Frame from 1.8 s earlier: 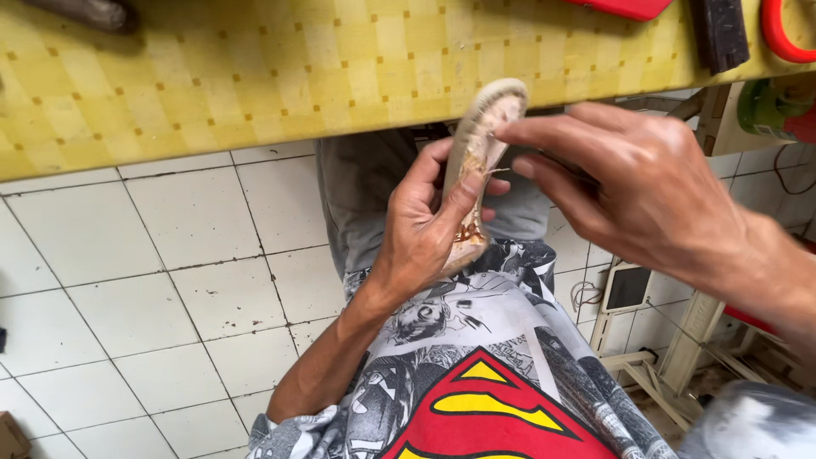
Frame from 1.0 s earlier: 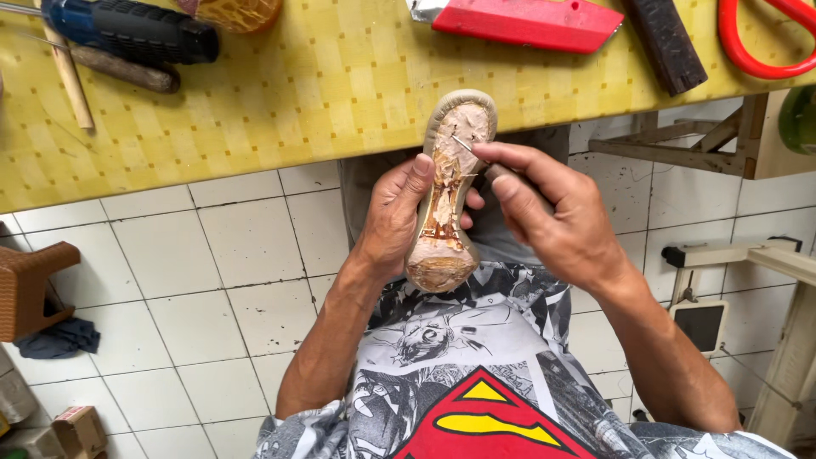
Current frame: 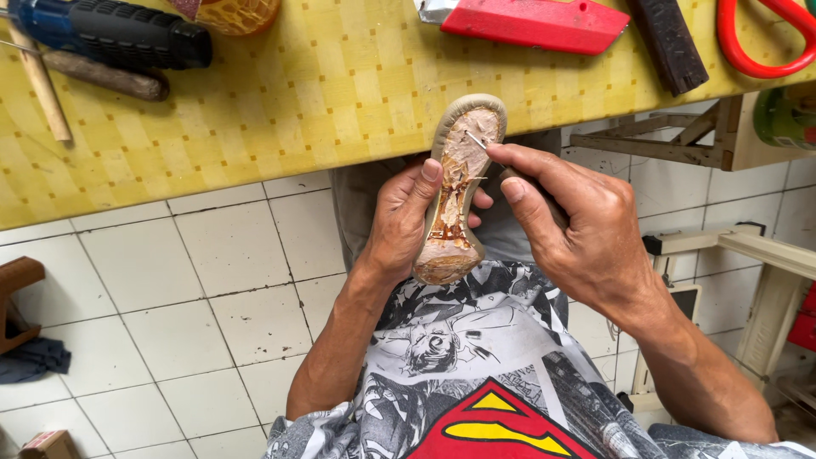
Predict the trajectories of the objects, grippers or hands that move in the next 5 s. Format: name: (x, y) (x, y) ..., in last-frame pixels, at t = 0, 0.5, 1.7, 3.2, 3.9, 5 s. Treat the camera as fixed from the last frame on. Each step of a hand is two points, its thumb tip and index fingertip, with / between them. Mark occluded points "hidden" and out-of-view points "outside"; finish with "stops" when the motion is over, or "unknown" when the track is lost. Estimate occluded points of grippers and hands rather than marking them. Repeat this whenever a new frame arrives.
beige shoe insole: (456, 189) (458, 187) (429, 249) (455, 206) (465, 207) (461, 209)
wooden-handled awl: (523, 181) (529, 168) hidden (544, 179) (512, 201) (525, 200)
left hand: (433, 164)/(475, 174) (439, 163)/(478, 178) (476, 270)/(475, 246) (446, 180)/(477, 178) (455, 185)/(476, 169) (451, 185)/(474, 165)
right hand: (510, 182)/(497, 151) (506, 171)/(491, 140) (487, 222)/(481, 194) (522, 179)/(504, 161) (493, 202)/(495, 166) (506, 193)/(498, 165)

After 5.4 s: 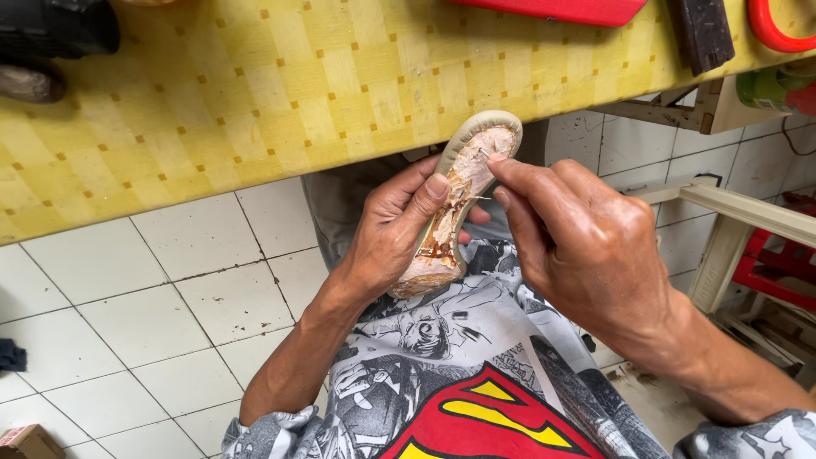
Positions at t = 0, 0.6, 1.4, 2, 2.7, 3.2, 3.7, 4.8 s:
beige shoe insole: (453, 207) (437, 204) (445, 214) (445, 217) (445, 214) (444, 217) (442, 222) (449, 279)
wooden-handled awl: (513, 186) (521, 200) (534, 220) (530, 195) (545, 126) (549, 142) hidden (539, 252)
left hand: (444, 184)/(470, 158) (436, 180)/(463, 151) (441, 178)/(463, 151) (440, 178)/(463, 151) (440, 175)/(460, 146) (439, 178)/(459, 149) (444, 190)/(462, 150) (472, 285)/(477, 230)
right hand: (507, 186)/(499, 166) (501, 179)/(498, 159) (509, 210)/(496, 182) (508, 191)/(495, 163) (519, 142)/(505, 126) (515, 159)/(511, 152) (534, 145)/(568, 166) (518, 261)/(523, 238)

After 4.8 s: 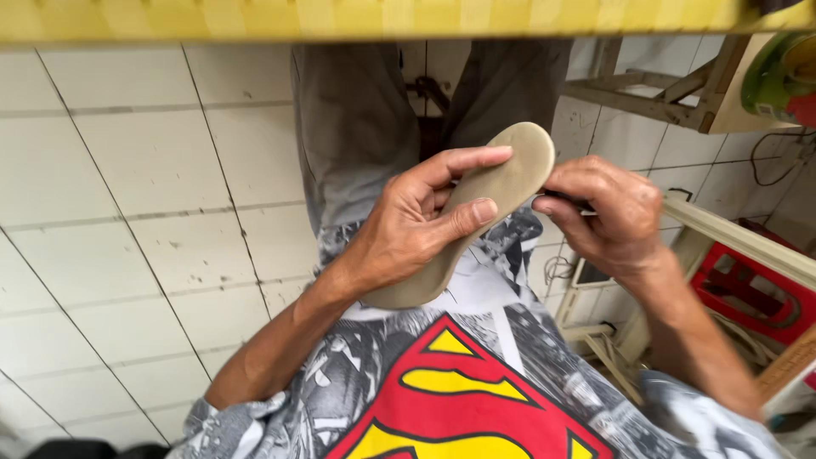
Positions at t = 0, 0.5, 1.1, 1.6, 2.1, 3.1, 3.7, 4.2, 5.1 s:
beige shoe insole: (465, 204) (479, 248) (468, 233) (476, 238) (482, 242) (454, 246) (494, 248) (424, 236) (452, 211)
wooden-handled awl: (558, 196) (592, 235) (550, 219) (555, 230) (553, 241) (512, 227) (562, 248) (550, 242) (541, 188)
left hand: (492, 211)/(505, 154) (523, 259)/(539, 201) (520, 259)/(516, 180) (530, 259)/(525, 189) (516, 256)/(516, 188) (452, 205)/(482, 197) (516, 251)/(515, 203) (389, 203)/(473, 195) (435, 184)/(475, 133)
right hand: (533, 204)/(543, 181) (566, 248)/(566, 233) (531, 208)/(539, 214) (532, 217)/(542, 225) (536, 240)/(538, 226) (497, 229)/(510, 209) (554, 269)/(556, 232) (534, 248)/(542, 222) (521, 198)/(527, 165)

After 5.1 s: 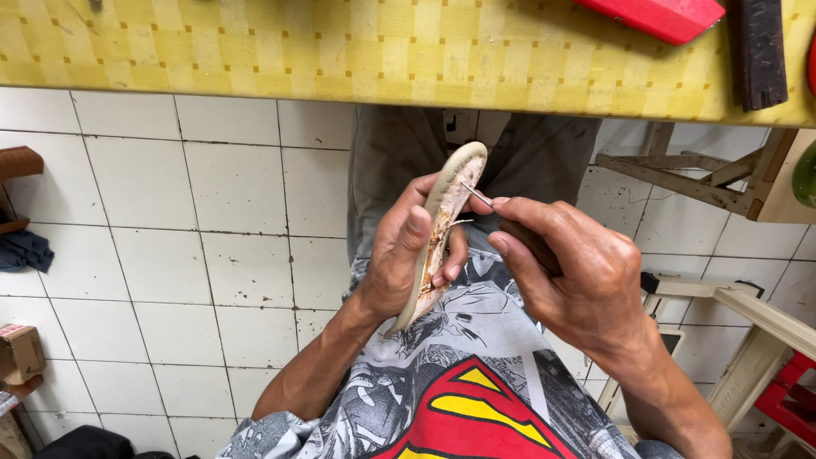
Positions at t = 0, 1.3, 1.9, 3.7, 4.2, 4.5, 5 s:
beige shoe insole: (437, 237) (422, 269) (422, 266) (405, 233) (404, 220) (405, 206) (407, 203)
wooden-handled awl: (513, 227) hidden hidden (468, 191) (463, 174) (439, 169) (454, 138)
left hand: (419, 210)/(467, 181) (486, 313)/(477, 221) (488, 302)/(477, 209) (394, 198)/(430, 161) (372, 179)/(420, 148) (375, 152)/(436, 130) (375, 132)/(448, 129)
right hand: (496, 234)/(501, 208) (532, 270)/(546, 265) (522, 271)/(544, 243) (660, 375)/(662, 382) (543, 360)/(585, 355) (444, 240)/(452, 146) (464, 159)/(461, 119)

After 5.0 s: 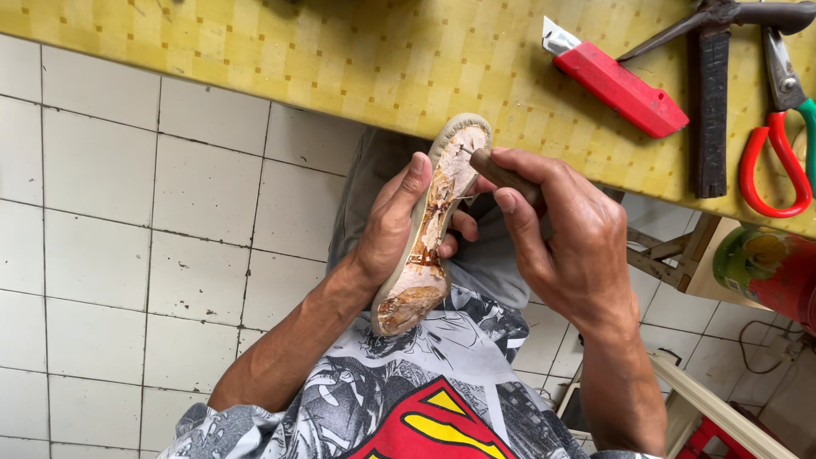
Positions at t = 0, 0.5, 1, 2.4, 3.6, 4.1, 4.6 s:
beige shoe insole: (431, 224) (431, 225) (435, 225) (430, 209) (412, 199) (407, 197) (409, 205)
wooden-handled awl: (497, 173) (585, 217) (519, 191) (527, 209) (501, 192) (495, 183) (503, 185)
left hand: (420, 158)/(474, 167) (419, 159)/(473, 163) (423, 159)/(473, 168) (487, 224)/(465, 167) (412, 143)/(450, 162) (410, 143)/(446, 164) (426, 152)/(448, 161)
right hand: (505, 192)/(504, 159) (614, 258)/(627, 220) (538, 220)/(537, 193) (516, 212)/(518, 191) (490, 196)/(491, 172) (485, 188)/(484, 164) (479, 183)/(484, 167)

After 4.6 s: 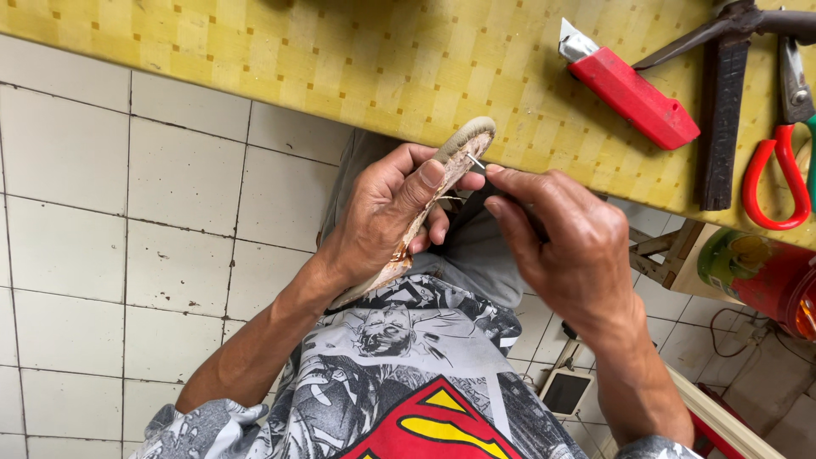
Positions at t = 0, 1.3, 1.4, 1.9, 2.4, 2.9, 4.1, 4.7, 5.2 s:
beige shoe insole: (416, 219) (460, 236) (460, 223) (452, 214) (481, 238) (472, 232) (470, 285) (457, 239) (456, 243)
wooden-handled awl: (516, 201) (521, 264) (523, 271) (543, 276) (551, 253) (532, 205) (557, 220) (586, 231) (540, 228)
left hand: (437, 166)/(457, 171) (466, 198)/(429, 139) (445, 176)/(410, 136) (441, 194)/(403, 162) (495, 201)/(483, 177) (496, 200)/(478, 182) (500, 280)/(485, 227) (454, 216)/(487, 184) (451, 213)/(483, 191)
right hand: (491, 198)/(497, 181) (535, 272)/(511, 243) (555, 296)/(511, 250) (525, 281)/(537, 264) (529, 251)/(546, 214) (515, 192)/(516, 165) (496, 231)/(525, 207) (560, 219)/(569, 194) (517, 217)/(522, 190)

